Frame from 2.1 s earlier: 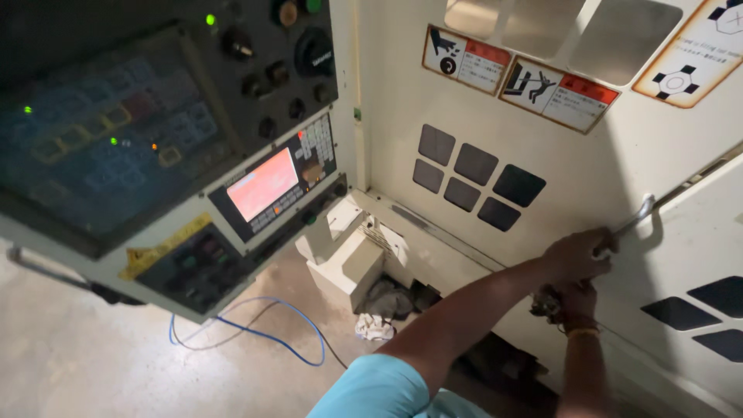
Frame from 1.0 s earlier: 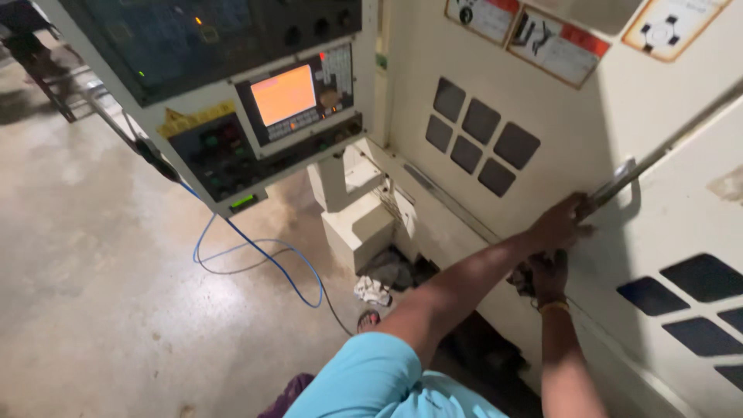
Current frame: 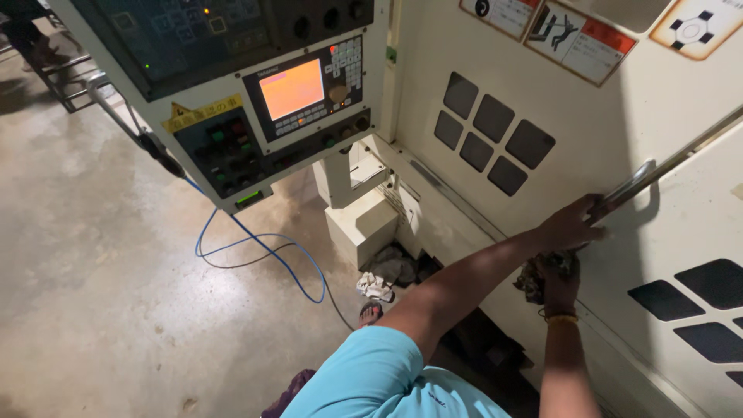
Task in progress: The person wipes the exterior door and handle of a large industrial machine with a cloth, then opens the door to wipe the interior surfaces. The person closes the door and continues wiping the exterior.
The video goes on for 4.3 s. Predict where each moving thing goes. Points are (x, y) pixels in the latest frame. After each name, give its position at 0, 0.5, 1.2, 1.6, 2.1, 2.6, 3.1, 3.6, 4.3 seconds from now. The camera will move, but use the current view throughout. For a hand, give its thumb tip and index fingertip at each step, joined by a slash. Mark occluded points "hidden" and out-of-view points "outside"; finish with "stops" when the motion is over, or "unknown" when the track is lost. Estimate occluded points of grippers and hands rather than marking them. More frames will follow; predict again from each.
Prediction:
left-hand cream machine door with windows: (514, 87) (510, 93) (503, 93) (505, 95) (506, 99) (500, 95) (492, 88) (482, 85) (469, 98)
right-hand cream machine door with torn sticker: (702, 232) (702, 232) (702, 232) (702, 232) (696, 232) (710, 235) outside outside outside
patterned dirty cloth: (536, 279) (533, 280) (536, 279) (533, 280) (538, 281) (545, 275) (544, 272) (549, 275) (575, 293)
left hand: (606, 236)/(600, 200) (603, 238)/(598, 202) (597, 237)/(596, 201) (597, 242)/(596, 207) (606, 239)/(605, 207) (599, 232)/(596, 197) (585, 224)/(580, 189) (578, 219)/(574, 186) (571, 217)/(566, 191)
right hand: (538, 257)/(567, 243) (541, 260)/(564, 248) (542, 260)/(561, 246) (540, 268)/(557, 255) (547, 265)/(564, 252) (551, 262)/(568, 249) (548, 261)/(564, 248) (555, 266)/(573, 252) (575, 283)/(596, 273)

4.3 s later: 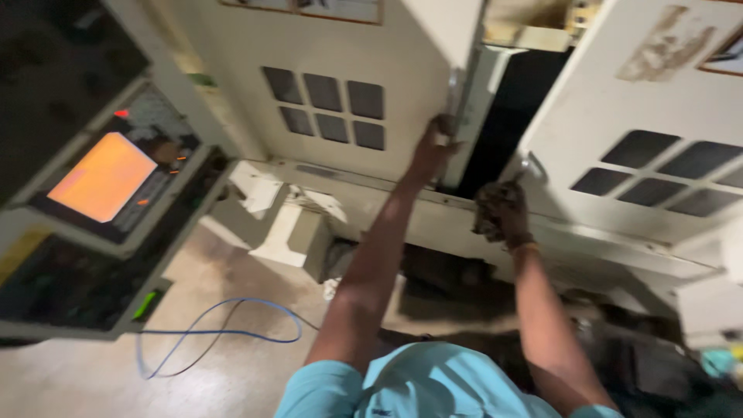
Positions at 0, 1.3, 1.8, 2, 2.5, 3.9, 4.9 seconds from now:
left-hand cream machine door with windows: (319, 58) (328, 64) (335, 44) (334, 48) (342, 47) (343, 36) (345, 44)
right-hand cream machine door with torn sticker: (679, 104) (701, 125) (726, 102) (727, 116) (695, 105) (654, 114) (681, 99)
patterned dirty cloth: (492, 209) (499, 220) (510, 206) (501, 213) (472, 213) (439, 191) (442, 213)
left hand: (463, 144)/(449, 120) (464, 154)/(455, 130) (477, 138)/(465, 109) (479, 145)/(462, 122) (495, 147)/(474, 123) (484, 160)/(477, 127) (483, 164)/(483, 134)
right hand: (489, 201)/(503, 184) (500, 211)/(511, 197) (505, 197)/(520, 183) (498, 202)/(519, 189) (461, 200)/(482, 180) (437, 193)/(441, 175) (442, 188)/(458, 170)

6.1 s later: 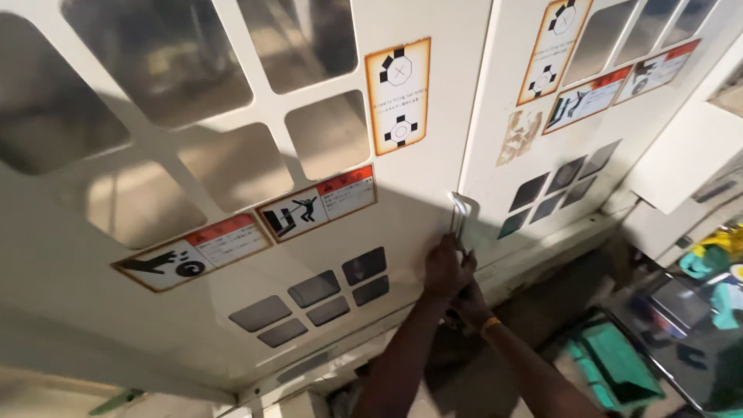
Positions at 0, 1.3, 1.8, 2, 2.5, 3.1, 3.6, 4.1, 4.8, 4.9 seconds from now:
left hand: (472, 252)/(460, 244) (468, 251)/(455, 229) (467, 248)/(461, 229) (468, 252)/(461, 229) (465, 253)/(457, 235) (472, 248)/(463, 236) (469, 244)/(455, 235) (466, 240)/(448, 227) stops
right hand: (439, 292)/(443, 265) (459, 262)/(451, 247) (439, 260)/(451, 245) (441, 263)/(450, 248) (446, 285)/(448, 260) (447, 285)/(448, 265) (446, 291)/(443, 263) (454, 257)/(435, 256) (443, 285)/(441, 258) (443, 287)/(441, 255)

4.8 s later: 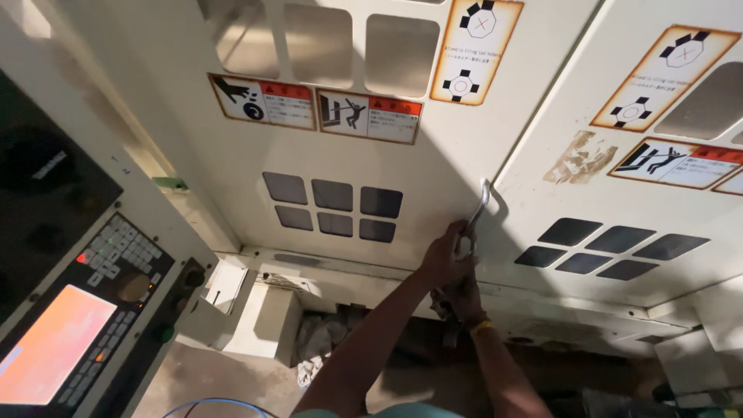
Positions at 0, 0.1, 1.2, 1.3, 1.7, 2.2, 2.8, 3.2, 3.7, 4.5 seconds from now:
left-hand cream machine door with windows: (325, 151) (328, 147) (323, 143) (321, 139) (302, 143) (248, 156) (194, 172) (144, 148) stops
right-hand cream machine door with torn sticker: (656, 203) (656, 203) (635, 207) (637, 202) (655, 213) (663, 230) (685, 247) (640, 269) stops
patterned dirty cloth: (443, 304) (442, 301) (445, 298) (445, 295) (451, 296) (469, 295) (545, 300) (557, 347) (536, 417) outside
left hand: (477, 258)/(468, 223) (478, 259)/(468, 221) (477, 249)/(460, 220) (476, 246)/(457, 218) (466, 248)/(454, 222) (424, 258)/(410, 244) (327, 255)/(306, 243) (398, 328)/(387, 307) (533, 412)/outside outside
right hand: (440, 275)/(455, 253) (439, 276)/(456, 251) (445, 268)/(453, 250) (446, 266)/(453, 250) (448, 275)/(456, 261) (470, 294)/(476, 278) (549, 300)/(558, 294) (570, 349)/(573, 336) outside outside

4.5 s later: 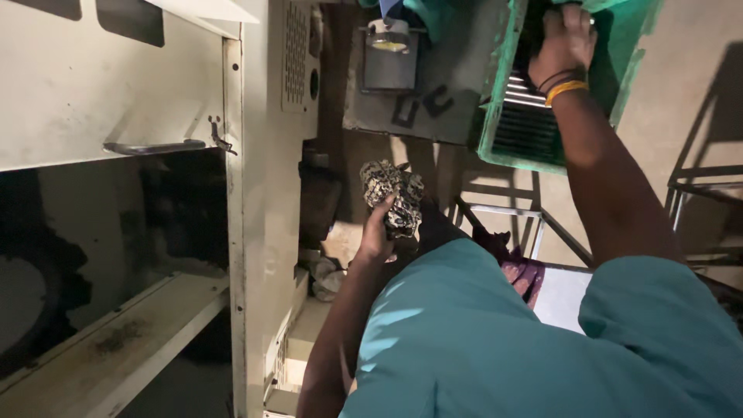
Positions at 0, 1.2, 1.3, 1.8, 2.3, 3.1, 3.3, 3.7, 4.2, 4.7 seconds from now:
patterned dirty cloth: (392, 195) (404, 198) (400, 203) (284, 301) outside outside outside outside outside outside
shiny metal rods: hidden (571, 100) (571, 107) hidden hidden hidden (7, 386) (7, 393) (33, 392) (204, 358)
left hand: (388, 198)/(405, 191) (404, 212)/(411, 200) (397, 221)/(409, 212) (288, 299)/(284, 282) outside outside outside outside outside outside
right hand: (541, 48)/(548, 23) (566, 79)/(576, 62) (564, 97)/(572, 78) (304, 298)/(286, 291) outside outside outside outside (28, 383)/(33, 370) (176, 334)/(177, 316)

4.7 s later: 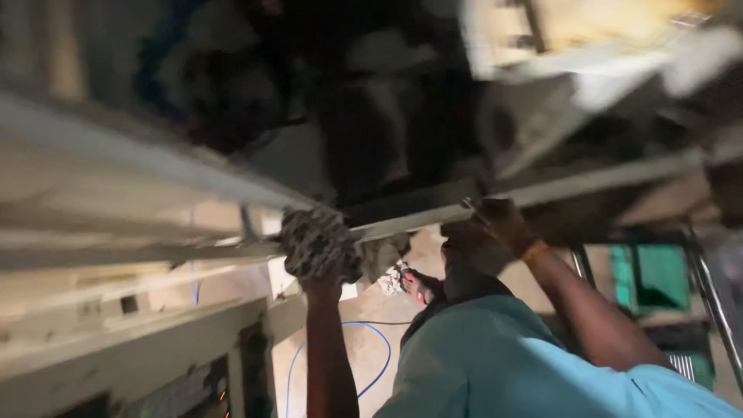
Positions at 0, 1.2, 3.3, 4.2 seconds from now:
left-hand cream machine door with windows: (128, 192) (338, 232) (433, 306) (433, 306)
patterned dirty cloth: (318, 244) (434, 276) (528, 240) (534, 249)
shiny metal rods: (476, 211) (658, 309) hidden hidden
left hand: (337, 262)/(322, 243) (444, 283)/(440, 271) (543, 254)/(532, 236) (553, 263)/(539, 245)
right hand: (508, 182)/(503, 174) (688, 316)/(687, 319) (539, 75)/(547, 64) (550, 59)/(555, 57)

